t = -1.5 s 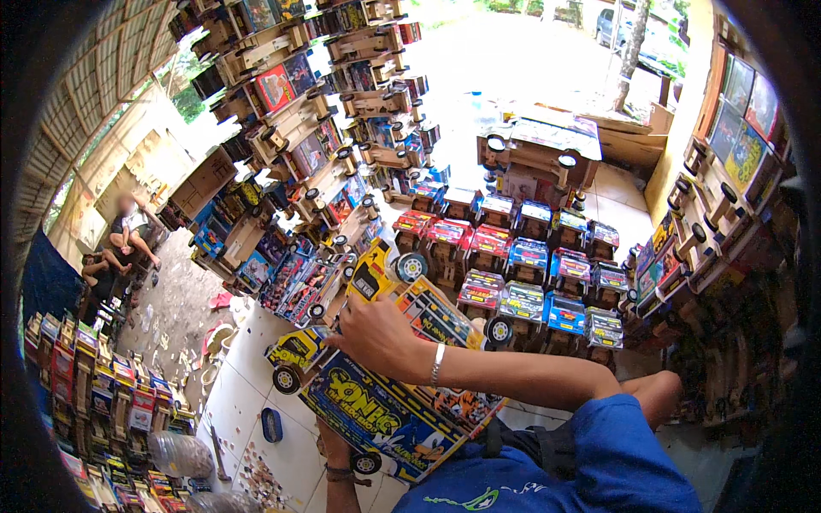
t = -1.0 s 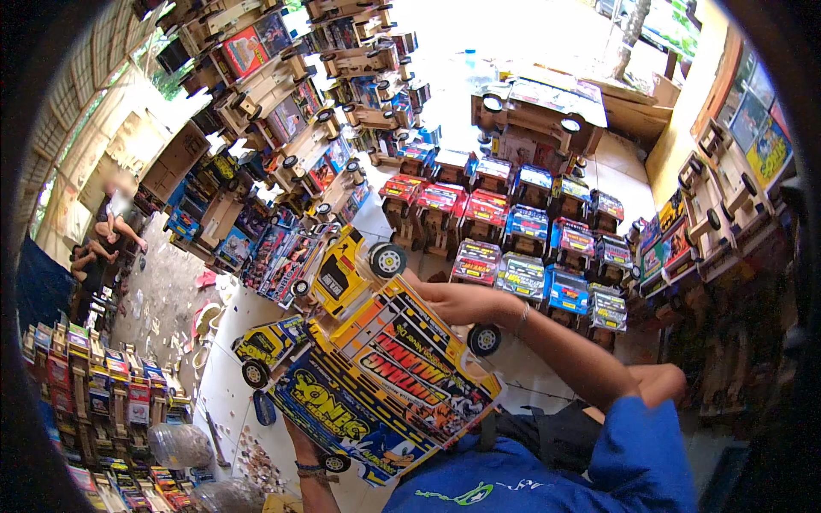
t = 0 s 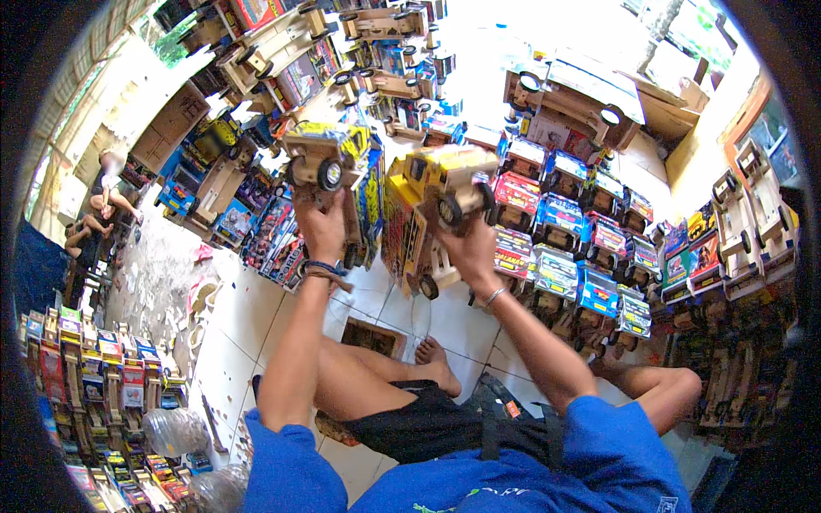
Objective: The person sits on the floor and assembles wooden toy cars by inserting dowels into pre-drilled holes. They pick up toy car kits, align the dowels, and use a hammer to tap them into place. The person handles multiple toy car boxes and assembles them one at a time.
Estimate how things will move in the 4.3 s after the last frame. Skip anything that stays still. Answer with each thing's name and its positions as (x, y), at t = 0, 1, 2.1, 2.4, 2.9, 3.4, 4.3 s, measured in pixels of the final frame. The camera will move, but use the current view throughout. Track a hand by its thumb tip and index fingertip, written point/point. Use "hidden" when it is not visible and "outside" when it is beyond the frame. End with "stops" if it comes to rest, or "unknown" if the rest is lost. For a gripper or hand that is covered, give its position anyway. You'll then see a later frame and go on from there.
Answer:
blue and yellow Sonic toy truck: (339, 182) (400, 221) (403, 226) stops
yellow and orange toy truck: (430, 212) (446, 245) (457, 233) (456, 236) (448, 235) stops
left hand: (342, 193)/(321, 182) (406, 256)/(389, 249) (408, 259)/(393, 251) (409, 260)/(396, 251) (409, 266)/(397, 262) (373, 293)/(367, 270) (345, 422)/(342, 418)
right hand: (437, 230)/(458, 217) (420, 293)/(435, 292) (455, 268)/(447, 265) (454, 274)/(446, 268) (451, 280)/(442, 277) (383, 271)/(378, 258) (373, 377)/(379, 377)

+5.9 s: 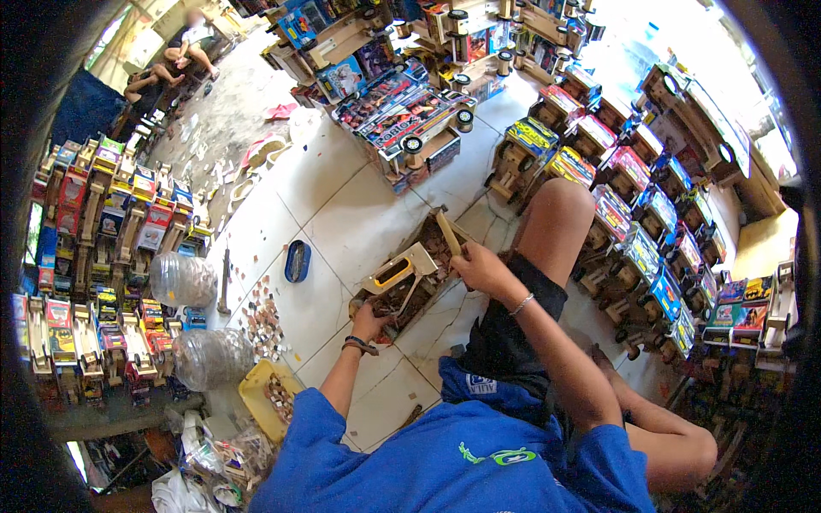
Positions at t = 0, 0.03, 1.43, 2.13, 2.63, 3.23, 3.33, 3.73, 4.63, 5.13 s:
wooden-handled hammer: (449, 236) (449, 234) (573, 122) (598, 106) (593, 97) (579, 125) (588, 137) (590, 160) (565, 157) (564, 155)
bunch of small wooden dowels: hidden hidden (518, 151) (575, 129) (595, 124) (569, 132) (557, 139) (541, 149) hidden hidden
left hand: (388, 314)/(380, 298) (387, 314)/(380, 298) (531, 157)/(525, 139) (574, 124)/(584, 127) (600, 123)/(598, 124) (565, 125)/(562, 129) (557, 132)/(552, 135) (541, 144)/(534, 145) stops
right hand: (450, 257)/(461, 261) (452, 255)/(462, 260) (580, 163)/(573, 162) (597, 135)/(590, 140) (597, 120)/(582, 123) (579, 139)/(567, 157) (586, 150)/(577, 169) (593, 183)/(592, 197) (584, 198)/(582, 170) (581, 188)/(579, 163)

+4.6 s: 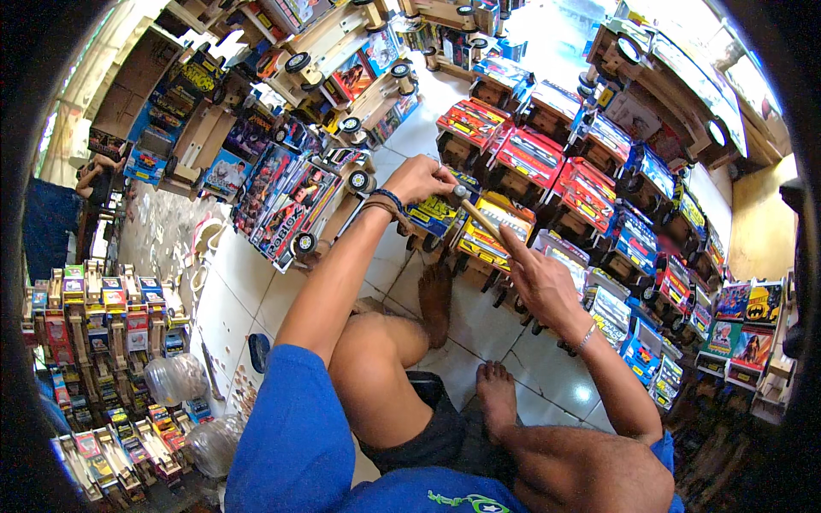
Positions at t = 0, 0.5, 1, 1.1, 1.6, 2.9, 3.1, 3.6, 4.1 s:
wooden-handled hammer: (482, 219) (481, 217) (477, 212) (475, 212) (474, 214) (472, 209) (473, 206) (484, 206) (547, 213)
left hand: (453, 190)/(453, 187) (456, 191)/(455, 185) (468, 192)/(458, 185) (467, 193)/(458, 187) (466, 193)/(459, 187) (462, 191)/(457, 185) (462, 191)/(458, 186) (459, 192)/(457, 187) (480, 208)/(484, 187)
right hand: (516, 269)/(508, 234) (510, 258)/(503, 225) (512, 256)/(500, 220) (512, 257)/(497, 221) (507, 255)/(496, 220) (503, 254)/(494, 218) (505, 252)/(495, 216) (512, 252)/(506, 215) (552, 256)/(561, 222)

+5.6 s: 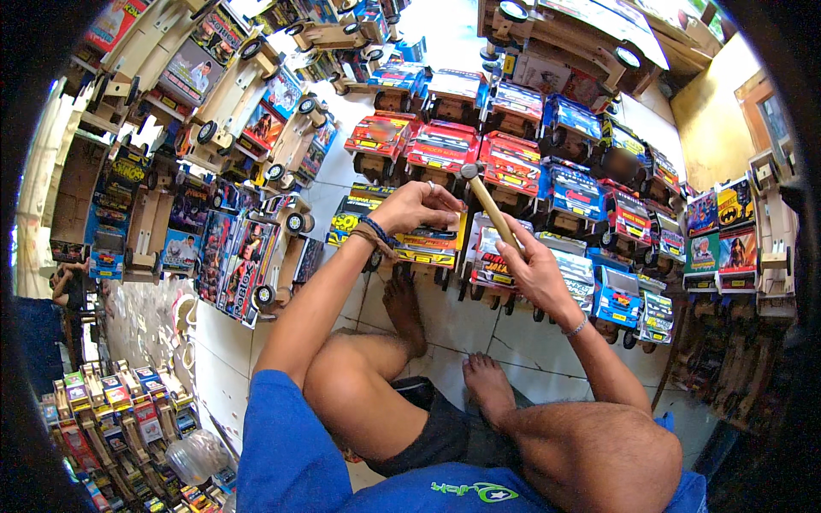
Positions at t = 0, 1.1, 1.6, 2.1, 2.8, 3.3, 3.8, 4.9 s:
wooden-handled hammer: (491, 208) (479, 239) (475, 240) (471, 244) (472, 238) (470, 244) (471, 246) (364, 348)
left hand: (456, 220)/(459, 210) (453, 214)/(457, 207) (455, 213)/(459, 208) (452, 216)/(458, 210) (453, 217)/(457, 207) (453, 217)/(456, 208) (458, 217)/(460, 207) (357, 347)/(356, 342)
right hand: (499, 245)/(502, 216) (510, 283)/(502, 242) (508, 280)/(498, 244) (508, 286)/(496, 247) (503, 285)/(495, 248) (503, 286)/(493, 251) (507, 288)/(493, 253) (435, 373)/(385, 346)

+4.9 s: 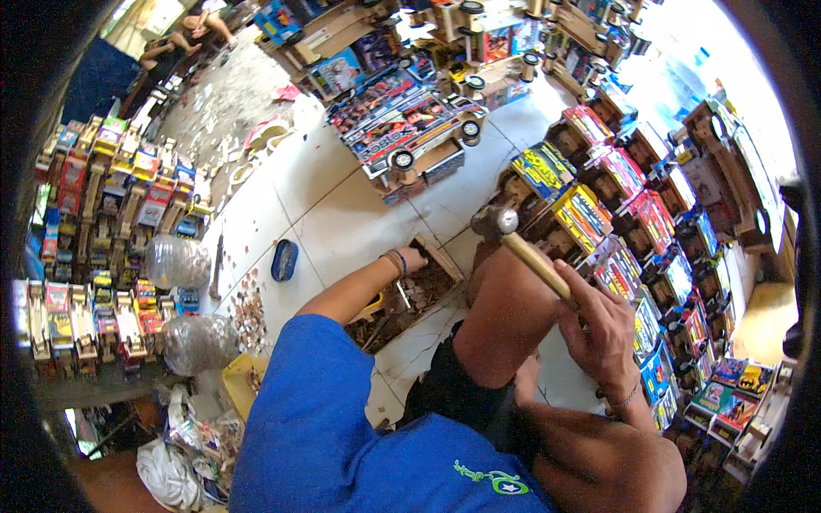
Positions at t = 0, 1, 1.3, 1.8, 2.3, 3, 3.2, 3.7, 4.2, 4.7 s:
wooden-handled hammer: (529, 254) (542, 267) (547, 268) (550, 266) (543, 264) (547, 239) (525, 213) (534, 179) (624, 163) (632, 160)
small wooden dowel: hidden hidden hidden hidden hidden (416, 261) (406, 265) (458, 241) (555, 172) (607, 190)
left hand: (419, 268)/(419, 264) (410, 277)/(409, 268) (412, 280)/(406, 273) (405, 275)/(401, 273) (406, 272)/(402, 266) (407, 258)/(413, 255) (399, 261)/(399, 263) (443, 239)/(450, 233) (561, 162)/(567, 160) (604, 174)/(603, 199)
right hand: (561, 315)/(563, 261) (571, 316)/(573, 276) (574, 319)/(577, 278) (574, 317)/(578, 276) (567, 314)/(570, 279) (558, 300)/(566, 271) (545, 274)/(552, 247) (533, 229)/(533, 216) (608, 193)/(594, 206) (618, 194)/(607, 196)

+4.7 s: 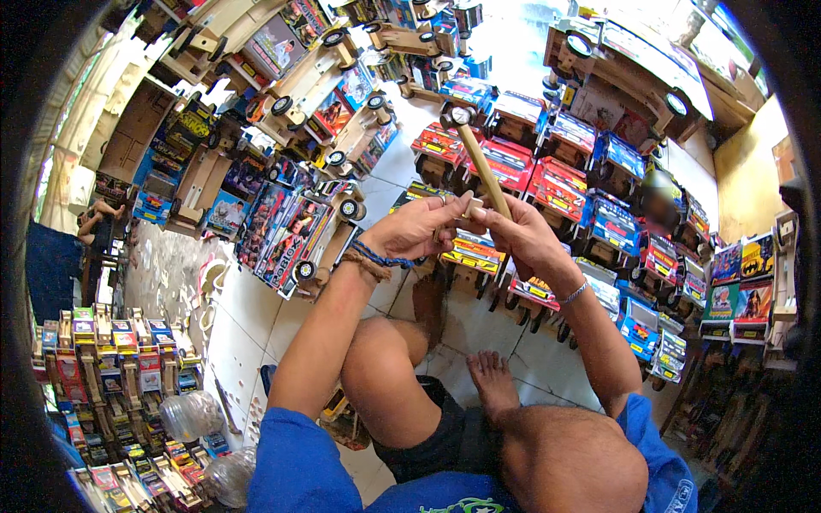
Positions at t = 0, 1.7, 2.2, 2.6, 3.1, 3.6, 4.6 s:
wooden-handled hammer: (480, 164) (492, 238) (490, 236) (487, 239) (489, 240) (491, 241) (473, 219)
small wooden dowel: (472, 209) (463, 222) (461, 221) (459, 224) (460, 224) (462, 226) hidden
left hand: (461, 196)/(476, 217) (459, 224)/(449, 219) (458, 225)/(450, 220) (458, 223)/(450, 219) (459, 224)/(452, 220) (458, 224)/(451, 220) (396, 200)/(391, 188)
right hand: (478, 211)/(475, 214) (532, 283)/(518, 244) (533, 277)/(516, 242) (533, 277)/(513, 246) (533, 274)/(514, 244) (535, 273)/(515, 242) (511, 258)/(498, 222)

